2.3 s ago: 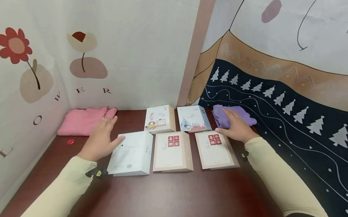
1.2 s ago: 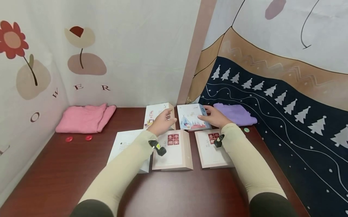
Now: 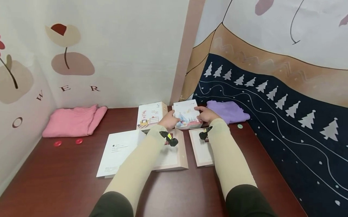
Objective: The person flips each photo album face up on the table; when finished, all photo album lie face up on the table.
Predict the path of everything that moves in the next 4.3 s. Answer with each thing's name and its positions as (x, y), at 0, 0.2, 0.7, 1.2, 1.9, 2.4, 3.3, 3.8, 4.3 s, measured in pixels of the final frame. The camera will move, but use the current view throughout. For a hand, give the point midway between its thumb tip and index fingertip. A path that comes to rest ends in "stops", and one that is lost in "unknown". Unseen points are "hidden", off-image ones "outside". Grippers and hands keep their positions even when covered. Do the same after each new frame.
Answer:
white photo album with blue and pink landscape: (187, 114) (188, 114) (190, 111) (189, 108) (189, 107) (190, 112) stops
left hand: (172, 115) (172, 114) (176, 110) (178, 106) (181, 108) (181, 114) (171, 112) (140, 110) (133, 116)
right hand: (192, 113) (193, 113) (194, 113) (187, 104) (190, 96) (193, 108) (192, 108) (170, 108) (154, 115)

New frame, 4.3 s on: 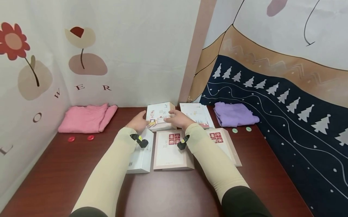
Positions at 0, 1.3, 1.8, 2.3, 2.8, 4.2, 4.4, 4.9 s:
left hand: (141, 115) (139, 115) (141, 113) (141, 101) (151, 111) (120, 126) (113, 134) (109, 147)
right hand: (162, 115) (163, 117) (160, 113) (156, 107) (162, 108) (152, 124) (146, 134) (136, 147)

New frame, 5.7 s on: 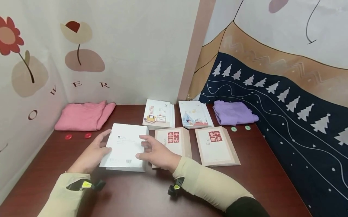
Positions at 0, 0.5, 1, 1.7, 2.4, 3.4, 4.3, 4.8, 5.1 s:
left hand: (104, 139) (100, 131) (117, 139) (108, 144) (132, 140) (155, 143) (154, 132) (163, 138) (156, 138)
right hand: (132, 145) (129, 143) (130, 140) (135, 144) (163, 137) (178, 144) (173, 142) (180, 137) (185, 141)

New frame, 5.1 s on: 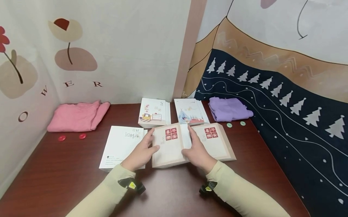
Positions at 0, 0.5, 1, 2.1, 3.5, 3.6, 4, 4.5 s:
left hand: (151, 137) (150, 133) (177, 137) (190, 144) (194, 131) (195, 132) (200, 139) (189, 138)
right hand: (181, 139) (180, 138) (210, 131) (215, 137) (206, 135) (207, 133) (213, 133) (220, 141)

